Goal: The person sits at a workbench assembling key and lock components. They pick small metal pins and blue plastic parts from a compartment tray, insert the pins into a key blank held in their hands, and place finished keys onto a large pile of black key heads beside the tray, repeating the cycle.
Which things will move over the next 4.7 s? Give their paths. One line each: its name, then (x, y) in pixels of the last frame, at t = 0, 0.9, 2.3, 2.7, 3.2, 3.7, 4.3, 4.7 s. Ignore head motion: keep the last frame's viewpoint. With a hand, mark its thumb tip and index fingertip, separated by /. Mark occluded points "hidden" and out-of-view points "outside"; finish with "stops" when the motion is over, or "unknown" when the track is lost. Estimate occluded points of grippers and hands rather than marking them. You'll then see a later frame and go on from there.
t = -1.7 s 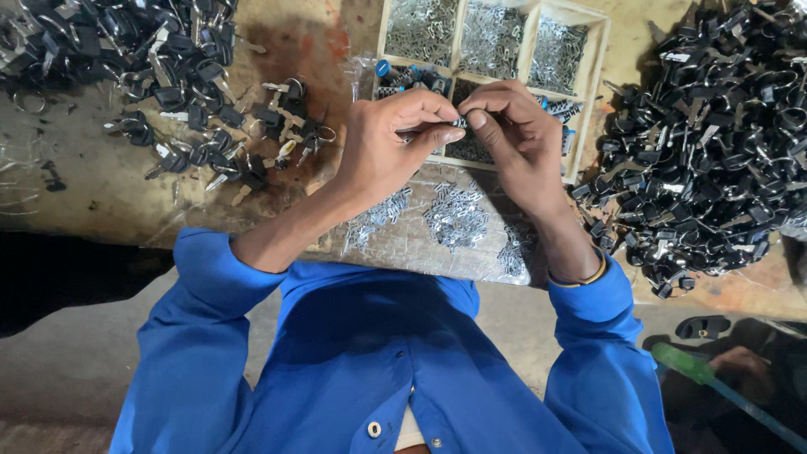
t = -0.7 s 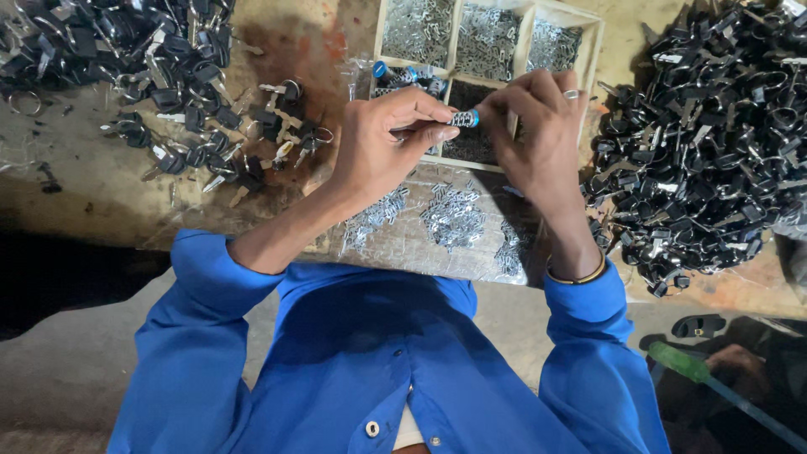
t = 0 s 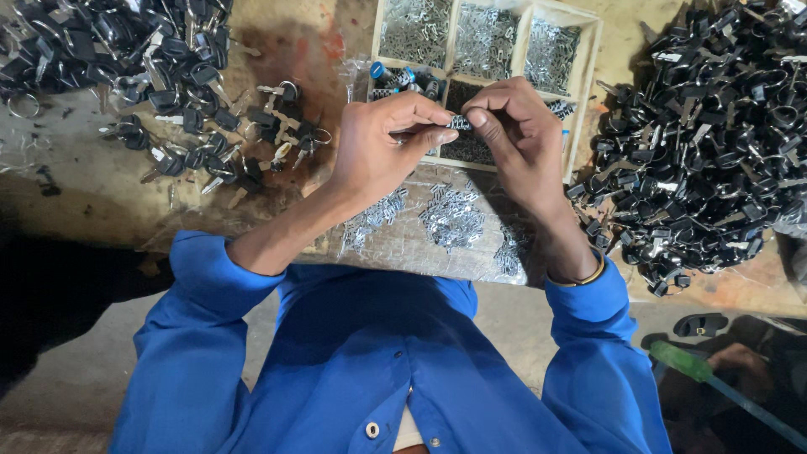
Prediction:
lock cylinder with blue cap: (460, 122) (463, 123) (462, 120) (460, 109) (389, 177) (365, 252) (413, 263) (418, 268)
left hand: (450, 133)/(445, 119) (449, 134)/(445, 122) (448, 131)/(446, 118) (446, 119)/(441, 100) (375, 190)/(366, 174) (360, 265)/(353, 248) (408, 276)/(405, 259) (406, 279)/(406, 267)
right hand: (472, 116)/(471, 110) (485, 114)/(479, 103) (527, 92)/(518, 66) (546, 200)/(553, 191) (426, 262)/(437, 249) (414, 287)/(405, 275) (431, 276)/(437, 252) (429, 284)/(432, 271)

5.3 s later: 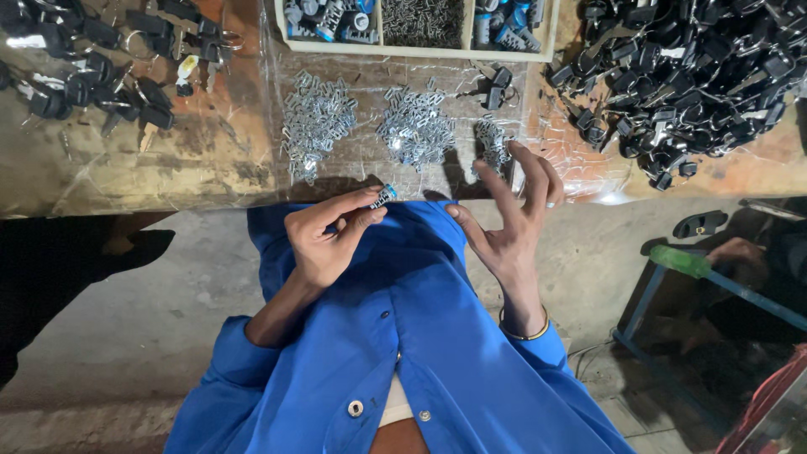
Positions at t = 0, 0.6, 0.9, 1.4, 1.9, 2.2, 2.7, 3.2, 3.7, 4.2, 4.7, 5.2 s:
lock cylinder with blue cap: (382, 197) (384, 194) (388, 191) (389, 196) (384, 194) (384, 192) (383, 191) (384, 191) (370, 189) (363, 188) (383, 195) (389, 195)
left hand: (377, 211)/(369, 194) (380, 209)/(371, 190) (385, 209)/(375, 192) (384, 210)/(377, 194) (379, 210)/(370, 194) (379, 210)/(369, 193) (380, 208)/(370, 190) (380, 207)/(369, 191) (364, 207)/(357, 187) (357, 205)/(349, 186) (377, 212)/(370, 195) (379, 210)/(374, 190)
right hand: (444, 208)/(474, 172) (454, 207)/(452, 196) (409, 203)/(410, 195) (406, 204)/(411, 185) (415, 210)/(430, 192) (422, 207)/(428, 199) (417, 206)/(432, 195) (420, 198)/(421, 192) (391, 219)/(385, 207) (365, 175)/(360, 149) (392, 232)/(390, 222) (404, 206)/(412, 200)

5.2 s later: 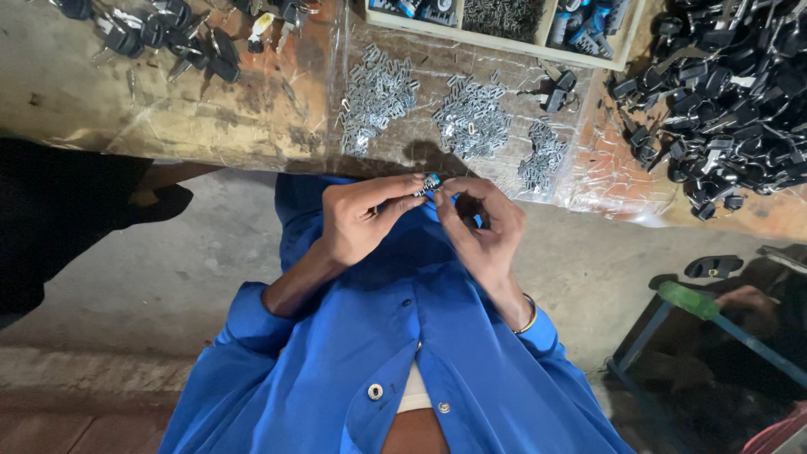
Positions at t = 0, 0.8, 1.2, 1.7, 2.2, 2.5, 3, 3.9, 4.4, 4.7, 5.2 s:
lock cylinder with blue cap: (429, 184) (418, 185) (415, 182) (423, 176) (397, 170) (337, 159) (373, 171) (402, 173) (382, 172) (382, 169) (403, 169)
left hand: (416, 198)/(414, 177) (407, 197)/(405, 180) (402, 196)/(402, 178) (407, 189)/(409, 170) (388, 185)/(381, 169) (334, 178)/(323, 161) (366, 190)/(360, 172) (390, 190)/(388, 172) (374, 186)/(367, 173) (375, 188)/(371, 167) (395, 187)/(390, 167)
right hand: (441, 197)/(451, 192) (481, 205)/(513, 180) (487, 208)/(486, 204) (430, 193)/(438, 181) (412, 186)/(413, 163) (390, 187)/(393, 160) (407, 192)/(414, 146) (408, 190)/(418, 182) (397, 187)/(409, 163) (428, 187)/(417, 174) (417, 180)/(421, 176)

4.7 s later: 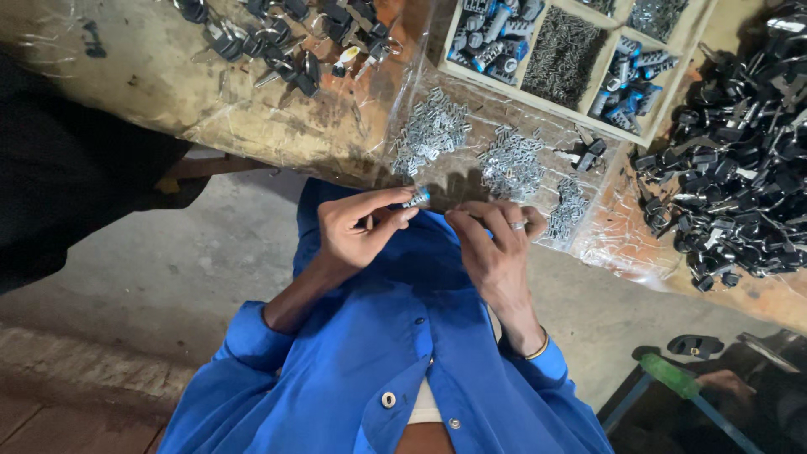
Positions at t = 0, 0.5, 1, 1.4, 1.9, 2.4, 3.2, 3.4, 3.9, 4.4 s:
lock cylinder with blue cap: (416, 198) (436, 201) (434, 200) (446, 221) (443, 220) (440, 213) hidden hidden hidden hidden
black-headed keys on a ring: (588, 154) (588, 154) (588, 154) (588, 154) (585, 154) (512, 221) hidden hidden hidden hidden
black-headed keys on a ring: hidden hidden hidden hidden hidden hidden hidden hidden (670, 227) (626, 181)
left hand: (406, 213)/(407, 194) (425, 215)/(424, 197) (422, 217)/(421, 199) (433, 229)/(438, 218) (441, 228)/(442, 209) (435, 214)/(439, 199) (435, 247)/(431, 229) (434, 236)/(432, 217) (517, 156)/(530, 136) (591, 74)/(595, 74)
right hand: (455, 221)/(449, 207) (448, 213)/(453, 209) (439, 213)/(461, 205) (439, 233)/(454, 211) (575, 168)/(599, 148) (489, 229)/(501, 212) (695, 140)/(719, 126) (639, 198)/(669, 175) (650, 208)/(668, 212) (613, 186)/(632, 195)

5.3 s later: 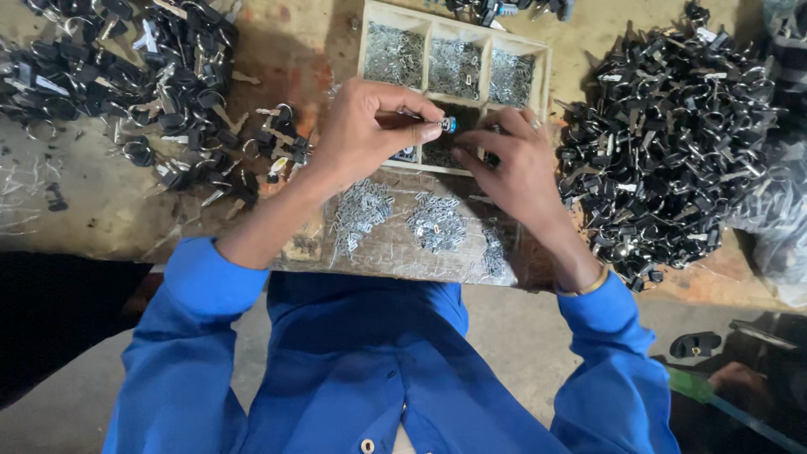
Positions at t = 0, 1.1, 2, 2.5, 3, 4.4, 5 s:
lock cylinder with blue cap: (445, 125) (437, 125) (438, 140) stops
left hand: (434, 130)/(438, 116) (423, 137)/(426, 113) (435, 151)/(433, 130) (432, 150)/(432, 130) stops
right hand: (459, 155)/(462, 139) (453, 144)/(453, 132) (452, 138)/(449, 130) (448, 142)/(450, 127) (457, 134)/(459, 126) (451, 152)/(457, 135) (460, 134)/(464, 128)

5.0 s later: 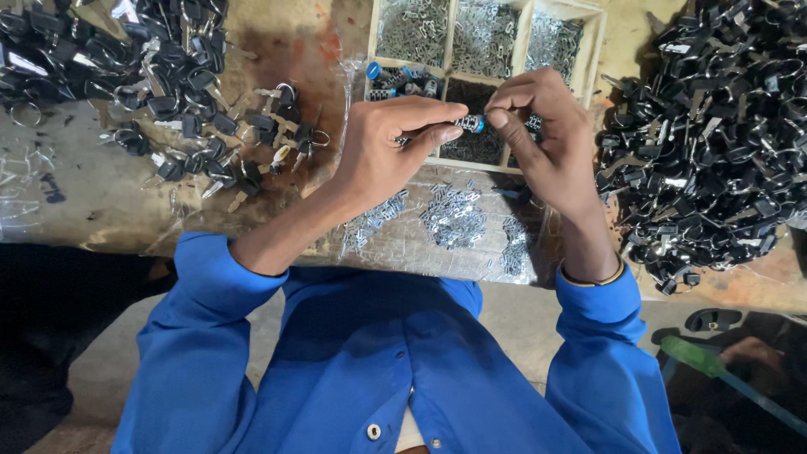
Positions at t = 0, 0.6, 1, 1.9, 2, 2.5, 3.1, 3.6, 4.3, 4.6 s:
lock cylinder with blue cap: (469, 122) (469, 126) (464, 125) (472, 124) (467, 126) (468, 122) (460, 105) (399, 216) (404, 270) (404, 268)
left hand: (453, 131)/(463, 106) (456, 137)/(455, 119) (454, 136)/(455, 116) (454, 135)/(455, 118) (455, 135)/(457, 120) (453, 132)/(454, 116) (448, 114)/(447, 97) (387, 227)/(380, 210) (397, 280)/(397, 261) (399, 279)/(396, 260)
right hand: (490, 114)/(496, 108) (483, 121)/(486, 113) (482, 126)/(481, 113) (490, 123)/(491, 115) (486, 125)/(479, 117) (487, 130)/(468, 101) (528, 202)/(532, 187) (470, 267)/(487, 261) (446, 284)/(469, 262) (446, 283)/(472, 251)

